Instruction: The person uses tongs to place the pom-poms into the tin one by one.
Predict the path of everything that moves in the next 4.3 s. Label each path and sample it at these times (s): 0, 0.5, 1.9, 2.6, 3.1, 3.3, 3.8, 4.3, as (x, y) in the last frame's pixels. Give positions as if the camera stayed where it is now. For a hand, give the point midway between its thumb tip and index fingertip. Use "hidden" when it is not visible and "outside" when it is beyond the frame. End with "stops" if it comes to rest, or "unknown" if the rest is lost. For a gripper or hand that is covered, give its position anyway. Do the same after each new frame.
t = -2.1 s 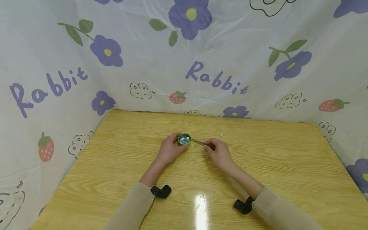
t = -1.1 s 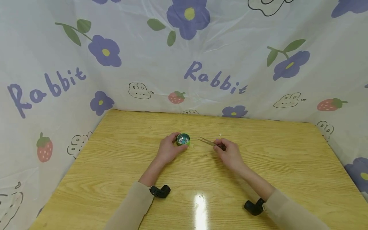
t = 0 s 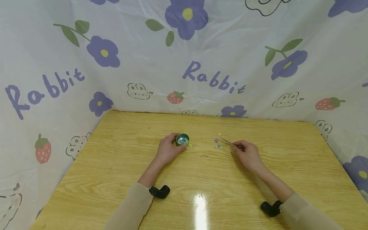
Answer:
metal tweezers: (231, 144) (230, 144) (228, 143) (217, 142) (209, 142) (205, 142) (198, 141) (197, 140)
purple pom-pom: (216, 140) (216, 140) (214, 139) (203, 137) (194, 137) (190, 137) (184, 136) (183, 135)
right hand: (227, 146) (226, 146) (223, 145) (213, 143) (204, 144) (201, 144) (195, 142) (193, 141)

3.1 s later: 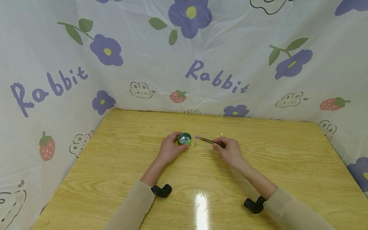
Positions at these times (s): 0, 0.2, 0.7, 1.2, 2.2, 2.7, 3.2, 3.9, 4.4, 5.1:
metal tweezers: (211, 141) (207, 141) (201, 140) (199, 139) (209, 141) (223, 142) (230, 144) (233, 145) (236, 147) (236, 149)
purple pom-pom: (197, 136) (193, 137) (186, 135) (186, 135) hidden hidden hidden hidden hidden hidden
right hand: (207, 143) (203, 143) (197, 141) (195, 141) (205, 142) (218, 145) (225, 146) (228, 146) (230, 148) (231, 151)

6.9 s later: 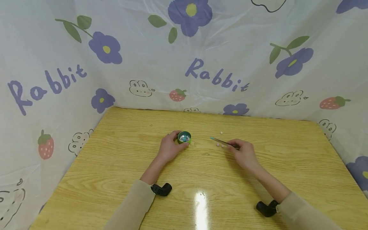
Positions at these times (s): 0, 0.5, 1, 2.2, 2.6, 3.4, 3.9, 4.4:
metal tweezers: (226, 143) (217, 140) (205, 139) (203, 140) (211, 142) (228, 147) (232, 149) (234, 149)
teal pom-pom: (212, 138) (203, 135) (191, 135) hidden hidden hidden hidden hidden
right hand: (222, 144) (212, 142) (201, 140) (199, 142) (207, 144) (223, 148) (227, 150) (228, 151)

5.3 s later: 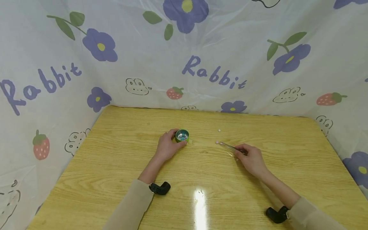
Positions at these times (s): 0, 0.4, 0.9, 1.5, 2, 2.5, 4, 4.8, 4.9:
metal tweezers: (234, 148) (235, 149) (237, 147) (229, 141) (220, 135) (212, 132) (200, 137) (213, 138) (217, 138)
light pink pom-pom: (221, 144) (221, 144) (223, 141) (215, 136) (206, 129) (198, 127) hidden hidden hidden
right hand: (228, 149) (230, 150) (232, 149) (225, 143) (216, 137) (208, 135) (195, 139) (208, 140) (211, 139)

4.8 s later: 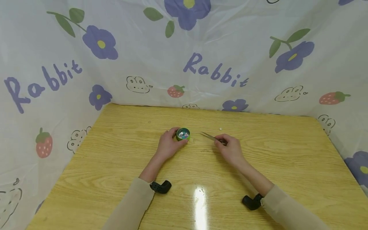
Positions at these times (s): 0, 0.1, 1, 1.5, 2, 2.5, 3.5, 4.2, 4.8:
metal tweezers: (214, 138) (218, 137) (233, 133) (233, 134) (232, 134) (233, 134) (221, 133) (205, 130) (198, 134)
pale yellow pom-pom: (220, 128) (220, 128) (220, 128) (220, 128) (220, 129) (221, 128) (208, 127) (191, 126) hidden
right hand: (209, 140) (212, 139) (227, 134) (227, 136) (227, 136) (228, 136) (217, 135) (201, 133) (193, 136)

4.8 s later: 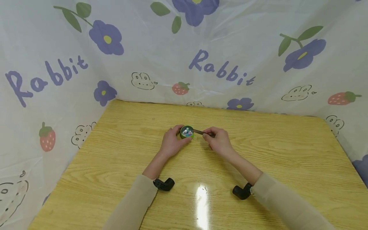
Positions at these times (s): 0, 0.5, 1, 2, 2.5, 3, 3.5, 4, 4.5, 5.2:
metal tweezers: (202, 132) (207, 134) (217, 135) (235, 141) (236, 143) (236, 143) (234, 139) (228, 138) (221, 135) (206, 132)
pink pom-pom: (222, 139) (222, 139) (222, 139) (222, 139) (222, 139) (222, 138) (221, 134) (215, 133) (208, 130) (192, 128)
right hand: (197, 134) (203, 135) (212, 137) (230, 142) (232, 145) (232, 145) (229, 141) (224, 140) (217, 137) (202, 134)

